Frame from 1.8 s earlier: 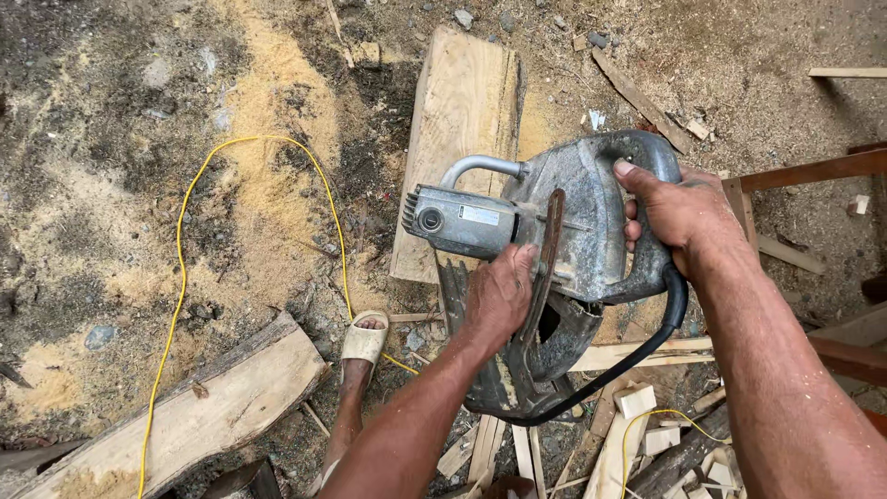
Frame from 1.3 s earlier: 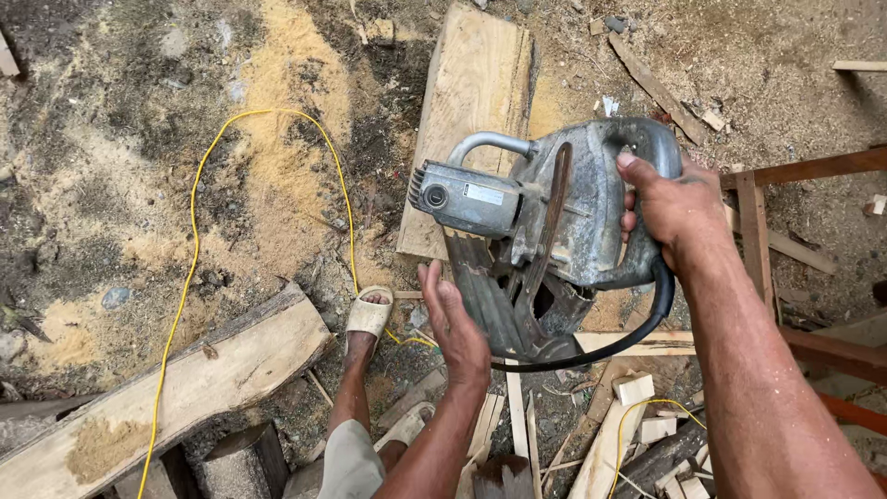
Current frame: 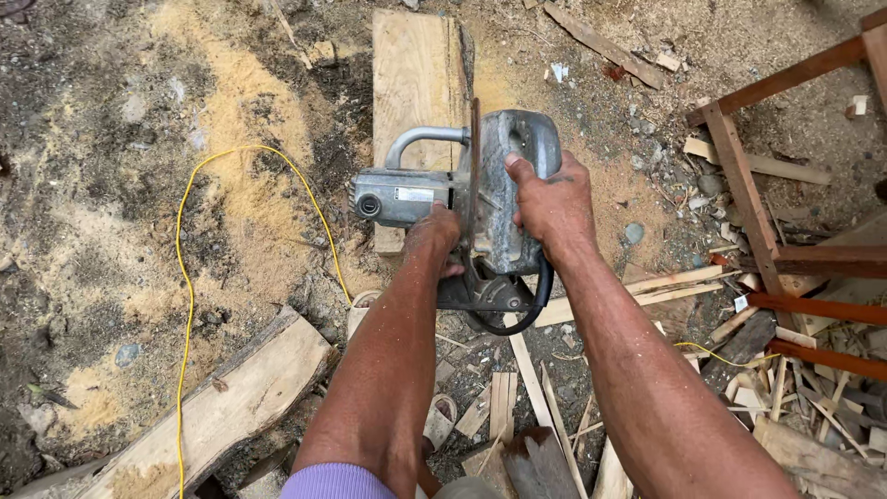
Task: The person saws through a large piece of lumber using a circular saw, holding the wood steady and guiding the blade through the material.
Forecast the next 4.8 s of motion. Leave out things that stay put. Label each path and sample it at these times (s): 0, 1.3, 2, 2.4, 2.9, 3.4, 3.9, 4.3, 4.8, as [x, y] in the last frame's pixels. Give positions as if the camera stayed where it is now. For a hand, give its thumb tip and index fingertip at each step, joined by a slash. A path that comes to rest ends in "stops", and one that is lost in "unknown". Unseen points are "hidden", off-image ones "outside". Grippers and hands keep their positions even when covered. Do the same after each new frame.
grey circular saw: [471, 208] [487, 216] [513, 268] [489, 287] [496, 269] [494, 274] [491, 277] [485, 268] [483, 263]
left hand: [444, 201]/[443, 225] [451, 217]/[445, 246] [496, 218]/[475, 203] [456, 243]/[436, 228] [468, 258]/[456, 247] [474, 251]/[464, 238] [470, 240]/[478, 214] [466, 241]/[471, 207] [462, 238]/[467, 205]
right hand: [511, 163]/[526, 174] [531, 167]/[546, 180] [563, 349]/[567, 337] [506, 393]/[521, 370] [502, 381]/[516, 376] [510, 378]/[523, 371] [500, 381]/[510, 370] [493, 380]/[493, 379] [492, 379]/[493, 374]

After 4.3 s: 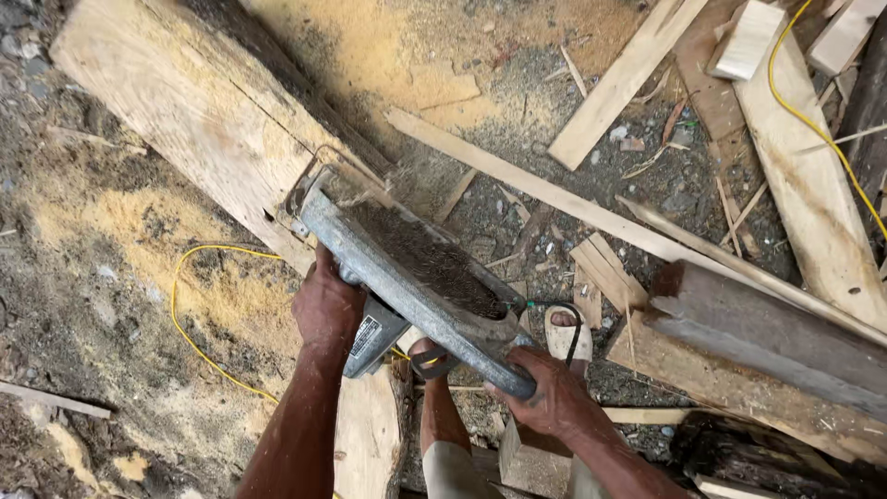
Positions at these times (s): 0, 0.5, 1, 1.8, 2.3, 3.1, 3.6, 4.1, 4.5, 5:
grey circular saw: [398, 288] [390, 288] [404, 295] [408, 298] [376, 303] [338, 297] [393, 309] [393, 301] [375, 295] [380, 293]
left hand: [356, 284]/[327, 247] [346, 290]/[319, 254] [347, 278]/[302, 241] [328, 265]/[306, 251] [308, 268]/[290, 264] [381, 304]/[376, 310] [285, 274]/[283, 273] [292, 268]/[277, 257] [299, 277]/[276, 263] [291, 283]/[277, 269]
right hand: [494, 395]/[507, 374] [492, 395]/[502, 371] [489, 382]/[495, 357] [477, 354]/[471, 333] [471, 365]/[473, 360] [432, 362]/[422, 357] [473, 361]/[466, 347] [470, 348]/[472, 336] [476, 333]/[472, 315] [474, 330]/[470, 310]

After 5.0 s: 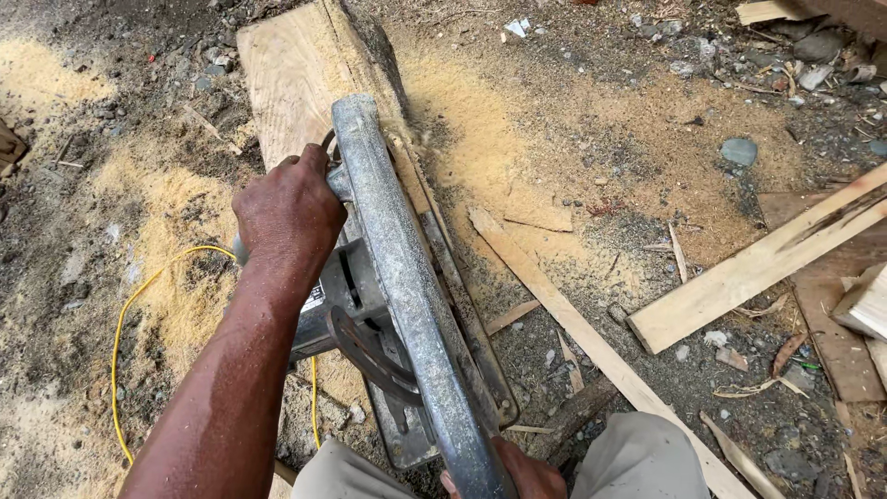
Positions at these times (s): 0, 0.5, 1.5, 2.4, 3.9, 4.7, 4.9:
grey circular saw: [392, 291] [393, 285] [386, 282] [388, 287] [372, 270] [376, 282] [395, 280]
left hand: [317, 185]/[317, 165] [317, 187]/[317, 161] [320, 185]/[318, 155] [332, 177]/[305, 153] [335, 158]/[295, 144] [304, 159]/[288, 156] [331, 168]/[320, 162]
right hand: [469, 464]/[477, 430] [464, 458]/[475, 428] [453, 453]/[471, 428] [452, 456]/[457, 442] [432, 450]/[441, 425] [431, 439]/[453, 392] [452, 449]/[470, 405]

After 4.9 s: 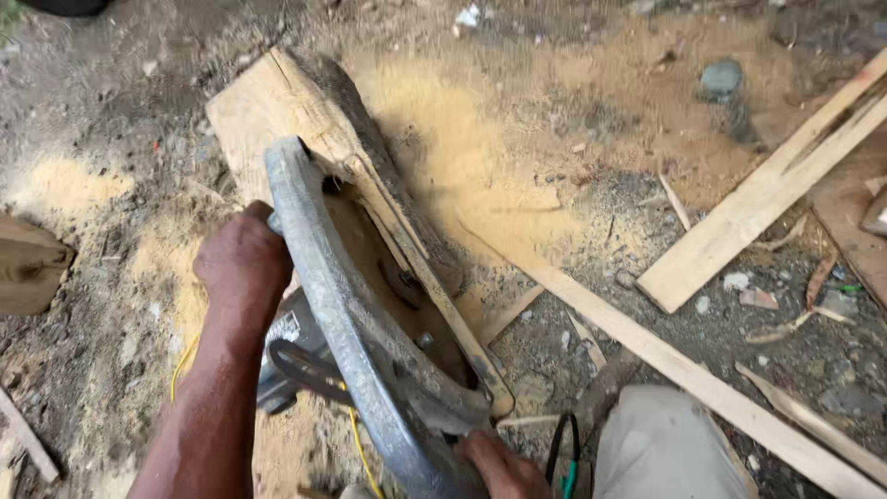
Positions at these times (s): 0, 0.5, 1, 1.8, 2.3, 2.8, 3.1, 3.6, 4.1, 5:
grey circular saw: [358, 316] [346, 309] [329, 296] [310, 282] [307, 278] [306, 280] [311, 270] [318, 269] [314, 264] [308, 255]
left hand: [277, 232]/[268, 228] [269, 229]/[254, 225] [267, 227]/[230, 211] [291, 335]/[282, 313] [384, 385]/[353, 370] [414, 411]/[377, 373] [400, 411]/[338, 343] [408, 417]/[348, 332] [400, 411]/[348, 333] [390, 400]/[342, 338]
right hand: [446, 463]/[461, 416] [409, 457]/[434, 404] [391, 451]/[419, 420] [367, 426]/[397, 391] [367, 420]/[396, 387] [373, 412]/[393, 377] [369, 403]/[387, 368] [370, 395]/[392, 356] [362, 392]/[381, 352] [363, 381]/[380, 340]

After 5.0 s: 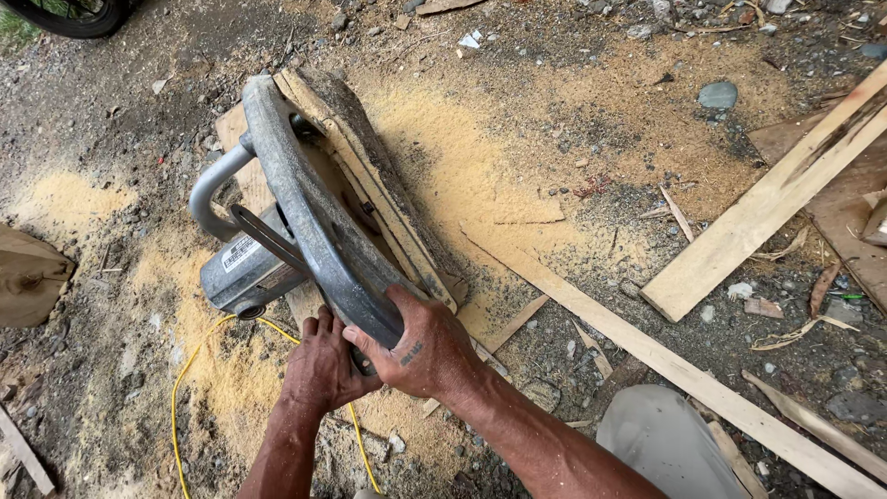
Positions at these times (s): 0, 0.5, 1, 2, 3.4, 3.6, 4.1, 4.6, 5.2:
grey circular saw: [312, 222] [310, 234] [314, 226] [291, 204] [303, 180] [306, 180] [305, 187] [302, 178] [298, 176]
left hand: [384, 377]/[341, 314] [380, 371]/[333, 307] [384, 367]/[333, 305] [386, 362]/[332, 297] [385, 342]/[340, 299] [383, 339]/[337, 297] [375, 346]/[336, 302] [371, 344]/[320, 297] [367, 332]/[317, 295]
right hand: [355, 338]/[375, 304] [363, 319]/[381, 287] [364, 294]/[381, 289] [353, 284]/[366, 277] [346, 295]/[362, 269] [344, 292]/[362, 268] [345, 288]/[364, 267] [345, 285]/[361, 262] [339, 278]/[358, 259]

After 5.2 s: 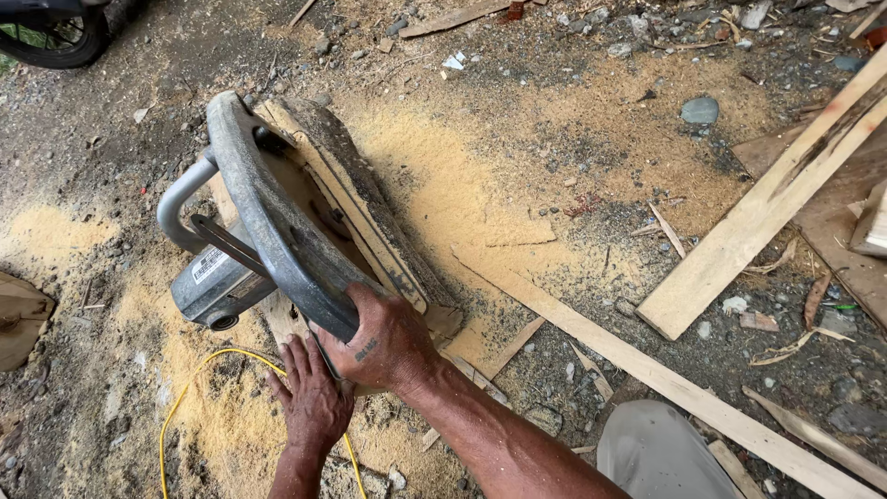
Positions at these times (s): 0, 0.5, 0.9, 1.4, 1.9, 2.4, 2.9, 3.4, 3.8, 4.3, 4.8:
grey circular saw: [280, 225] [285, 222] [283, 219] [280, 222] [258, 219] [254, 227] [254, 228] [251, 220] [251, 219] [257, 221] [250, 210]
left hand: [358, 369]/[307, 334] [355, 372]/[311, 335] [357, 367]/[313, 337] [372, 360]/[312, 326] [368, 340]/[313, 323] [362, 333]/[309, 320] [360, 329]/[293, 317] [358, 327]/[309, 317] [357, 322]/[304, 322] [354, 327]/[303, 325] [359, 351]/[297, 343]
right hand: [323, 325]/[342, 303] [325, 324]/[344, 301] [323, 319]/[344, 296] [308, 304]/[340, 269] [324, 282]/[344, 258] [322, 272]/[343, 255] [319, 269]/[341, 250] [322, 264]/[346, 249] [321, 259]/[347, 246] [325, 261]/[344, 257] [291, 281]/[313, 265]

